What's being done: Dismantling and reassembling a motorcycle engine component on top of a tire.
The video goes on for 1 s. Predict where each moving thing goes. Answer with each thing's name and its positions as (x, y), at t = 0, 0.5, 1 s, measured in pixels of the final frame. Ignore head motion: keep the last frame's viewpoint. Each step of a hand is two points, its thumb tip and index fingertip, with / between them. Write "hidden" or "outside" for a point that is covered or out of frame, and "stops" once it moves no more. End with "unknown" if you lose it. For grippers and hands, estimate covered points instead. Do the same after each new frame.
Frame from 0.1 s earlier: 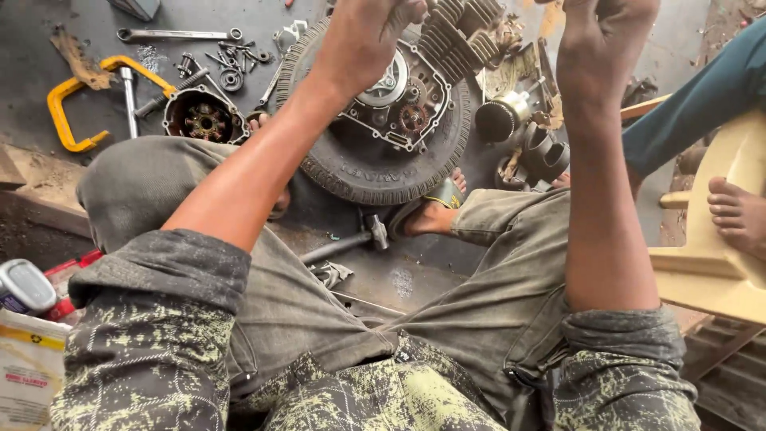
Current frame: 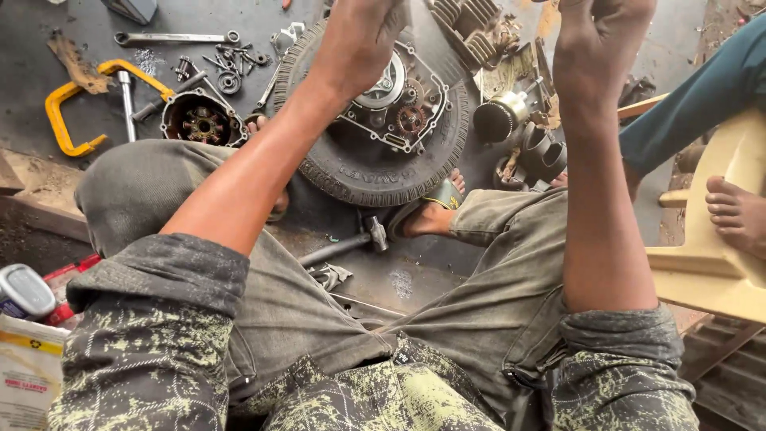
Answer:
right hand: outside/(572, 14) outside (555, 10)/(505, 41)

